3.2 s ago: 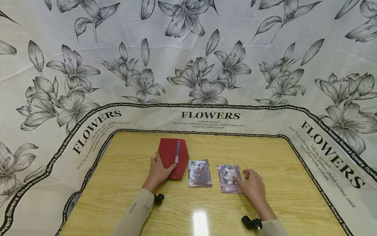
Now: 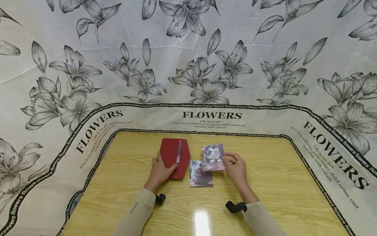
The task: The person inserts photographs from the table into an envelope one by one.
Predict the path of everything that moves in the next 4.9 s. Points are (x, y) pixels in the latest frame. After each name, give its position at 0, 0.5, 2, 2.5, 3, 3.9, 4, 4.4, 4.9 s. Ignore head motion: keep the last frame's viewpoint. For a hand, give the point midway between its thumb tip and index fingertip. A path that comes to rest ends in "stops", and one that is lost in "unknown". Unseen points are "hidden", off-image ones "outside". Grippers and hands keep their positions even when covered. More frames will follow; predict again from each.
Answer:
cat photograph: (213, 157) (205, 153) (187, 151) (184, 150) (182, 151) (181, 150) stops
right hand: (228, 155) (220, 151) (202, 148) (197, 148) (194, 149) (189, 150) (188, 150) (187, 150) (185, 151)

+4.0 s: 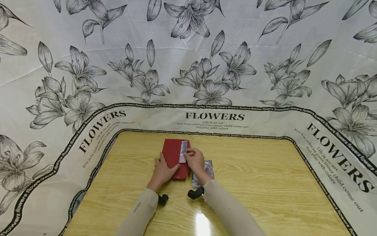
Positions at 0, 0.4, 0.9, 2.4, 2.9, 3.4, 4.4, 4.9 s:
right hand: (191, 151) (189, 151) (188, 151) (204, 157) (215, 164) (219, 172) (216, 176) (216, 176)

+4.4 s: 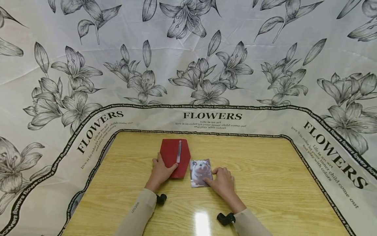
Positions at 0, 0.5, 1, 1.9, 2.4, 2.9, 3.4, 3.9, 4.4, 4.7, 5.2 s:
hamster photograph: (201, 173) (200, 173) (203, 173) (196, 152) (188, 152) (186, 152) (183, 152) (182, 152) stops
right hand: (214, 176) (215, 176) (218, 170) (211, 153) (204, 152) (200, 152) (195, 153) (193, 154) (190, 154) (188, 154) (186, 155)

